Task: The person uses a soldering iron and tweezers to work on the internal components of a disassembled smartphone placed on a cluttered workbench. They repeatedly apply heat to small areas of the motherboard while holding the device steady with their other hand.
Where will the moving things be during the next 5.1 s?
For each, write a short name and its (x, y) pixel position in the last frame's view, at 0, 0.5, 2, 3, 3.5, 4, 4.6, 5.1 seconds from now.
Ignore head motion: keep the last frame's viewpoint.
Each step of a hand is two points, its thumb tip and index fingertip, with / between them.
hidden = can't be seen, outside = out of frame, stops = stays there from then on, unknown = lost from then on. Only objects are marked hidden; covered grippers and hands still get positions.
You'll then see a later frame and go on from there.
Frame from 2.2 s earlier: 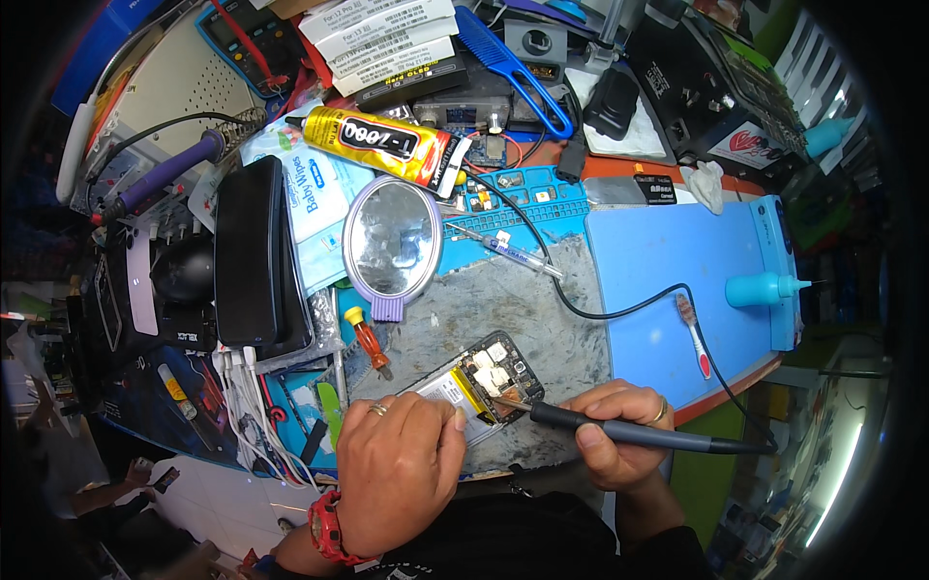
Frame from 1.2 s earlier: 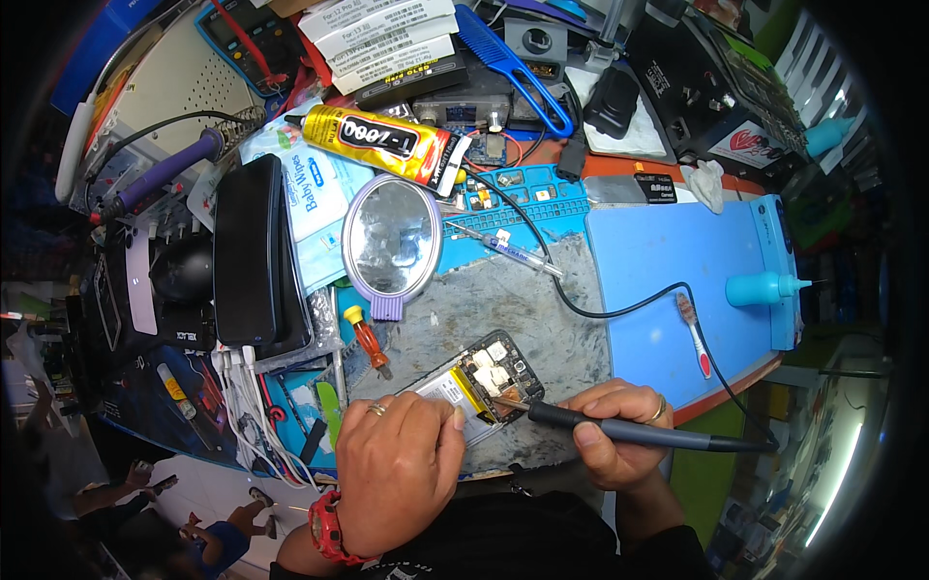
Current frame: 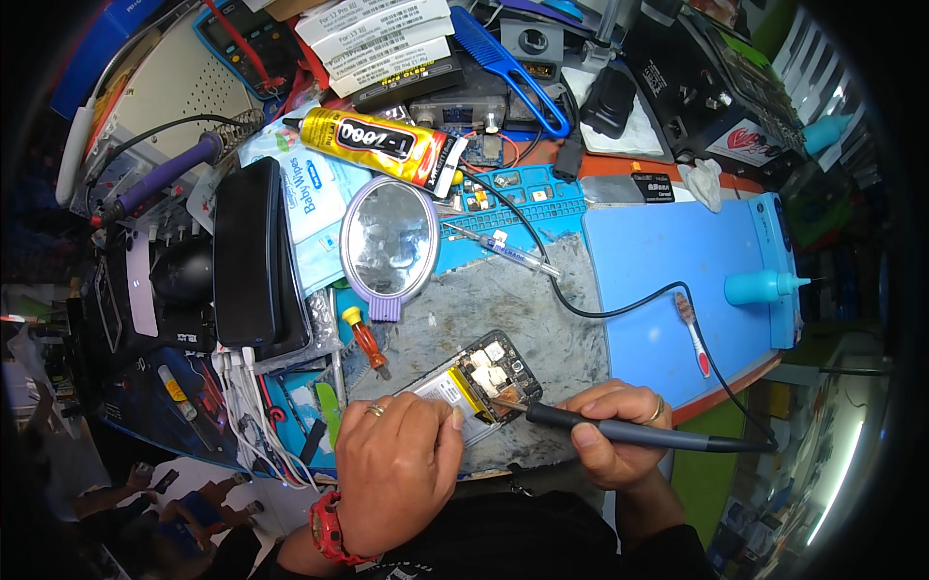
soldering iron with dark grey handle: (621, 431) (623, 431) (620, 422) (591, 429) (566, 437) (561, 436) (604, 440) (603, 464)
right hand: (560, 430)/(586, 410) (561, 429)/(587, 409) (594, 421)/(591, 386) (534, 449)/(549, 433) (511, 448)/(528, 440) (502, 448)/(519, 442) (558, 443)/(576, 404) (557, 454)/(577, 438)

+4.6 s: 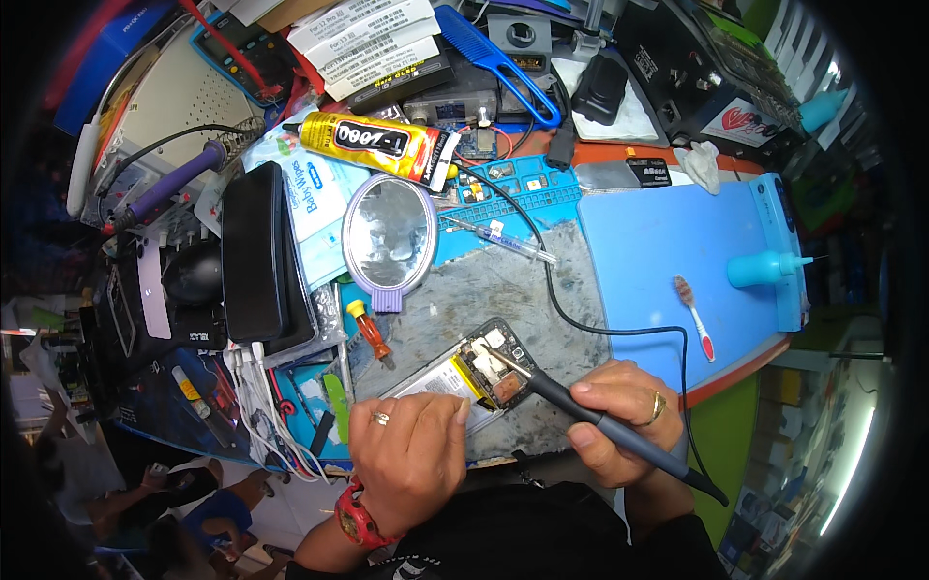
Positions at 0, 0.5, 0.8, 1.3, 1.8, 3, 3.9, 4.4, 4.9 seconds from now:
soldering iron with dark grey handle: (605, 425) (607, 451) stops
right hand: (560, 429)/(576, 389) (561, 441)/(579, 424) (557, 441)/(575, 423) (556, 436)/(575, 420) (559, 435)/(578, 416) (561, 432)/(583, 415) (558, 433)/(577, 418) stops

